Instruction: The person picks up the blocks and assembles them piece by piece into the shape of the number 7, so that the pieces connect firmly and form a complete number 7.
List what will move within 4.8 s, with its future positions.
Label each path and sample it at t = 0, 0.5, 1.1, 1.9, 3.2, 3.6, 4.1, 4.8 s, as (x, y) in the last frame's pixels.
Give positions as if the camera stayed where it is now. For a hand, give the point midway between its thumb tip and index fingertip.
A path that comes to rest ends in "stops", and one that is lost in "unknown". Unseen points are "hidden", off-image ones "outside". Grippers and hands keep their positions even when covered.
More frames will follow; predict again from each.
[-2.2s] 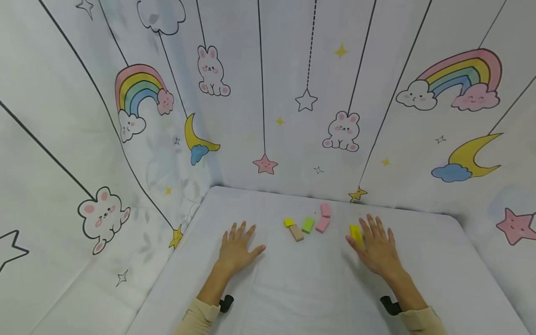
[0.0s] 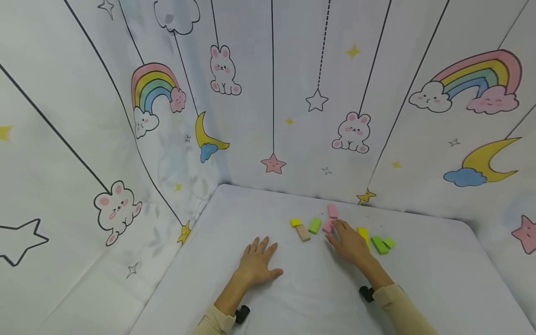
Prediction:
pink rectangular block: (329, 225) (328, 226) (328, 227) (330, 230) (330, 241) (329, 243) (328, 247) (327, 252)
right hand: (333, 230) (332, 228) (332, 228) (333, 233) (333, 243) (333, 246) (332, 249) (330, 256)

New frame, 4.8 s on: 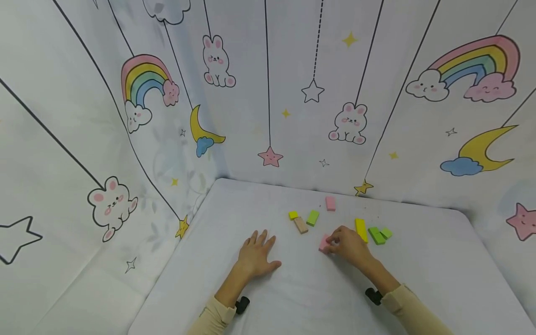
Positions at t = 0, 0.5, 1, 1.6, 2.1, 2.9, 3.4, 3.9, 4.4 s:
pink rectangular block: (324, 244) (323, 249) (323, 254) (321, 260) (319, 269) (316, 277) stops
right hand: (328, 248) (326, 254) (325, 258) (325, 266) (323, 275) (319, 285) (319, 285) (321, 274) (323, 249)

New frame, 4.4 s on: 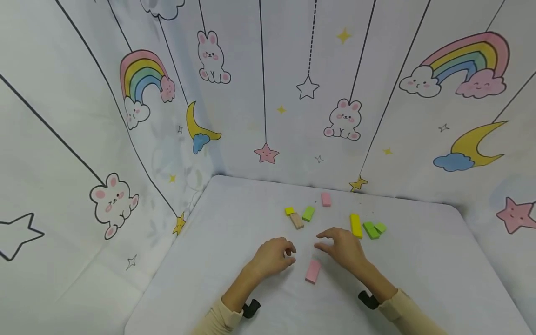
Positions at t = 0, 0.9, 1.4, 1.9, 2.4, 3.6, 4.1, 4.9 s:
light green rectangular block: (308, 213) (308, 213) (308, 213) (307, 213) (307, 214) (313, 221) (315, 228) (317, 236)
left hand: (296, 259) (309, 271) (309, 272) (312, 270) stops
right hand: (318, 243) (316, 217) (315, 213) (313, 213) (310, 214) (317, 221) (319, 229) (321, 237)

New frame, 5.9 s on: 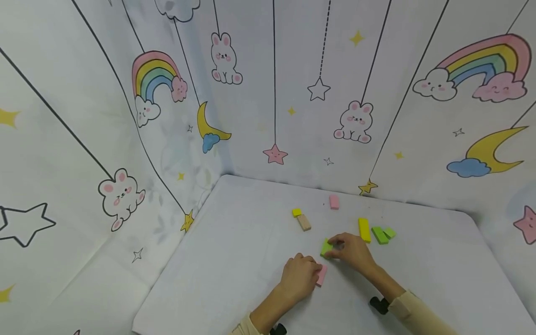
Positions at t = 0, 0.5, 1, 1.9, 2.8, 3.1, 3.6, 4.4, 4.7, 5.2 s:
pink rectangular block: (322, 274) (322, 274) (321, 275) (321, 275) (321, 277) (320, 279) (320, 282) (319, 286) stops
light green rectangular block: (326, 248) (325, 253) (325, 255) (325, 256) (325, 257) (324, 259) (324, 261) stops
right hand: (330, 250) (329, 255) (328, 256) (328, 257) (327, 258) (326, 261) stops

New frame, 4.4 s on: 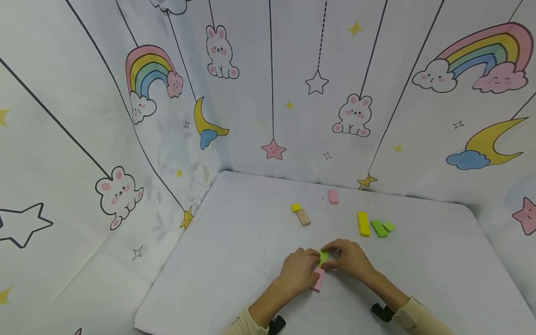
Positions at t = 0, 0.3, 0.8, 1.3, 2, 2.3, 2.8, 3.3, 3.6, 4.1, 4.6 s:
pink rectangular block: (333, 196) (333, 196) (333, 196) (333, 196) (333, 196) (333, 196) (333, 196) (333, 198) (333, 200) (332, 208) (331, 216)
right hand: (325, 261) (324, 261) (327, 259) (338, 231) (340, 206) (341, 201) (336, 194) (337, 196) (337, 199) (336, 207) (335, 214)

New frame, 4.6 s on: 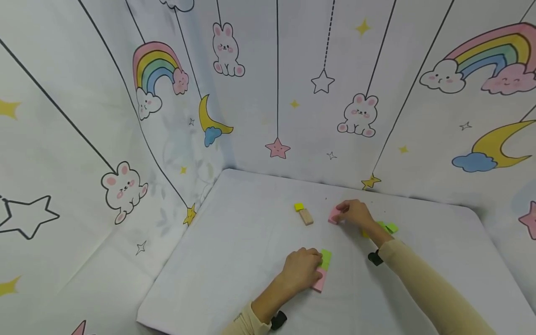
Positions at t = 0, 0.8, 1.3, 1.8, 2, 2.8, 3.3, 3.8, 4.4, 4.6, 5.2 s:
pink rectangular block: (334, 216) (333, 227) (332, 233) (332, 235) (332, 237) (330, 240) (330, 242) stops
right hand: (338, 214) (335, 227) (335, 233) (334, 234) (334, 235) (332, 239) (332, 241) (331, 242) stops

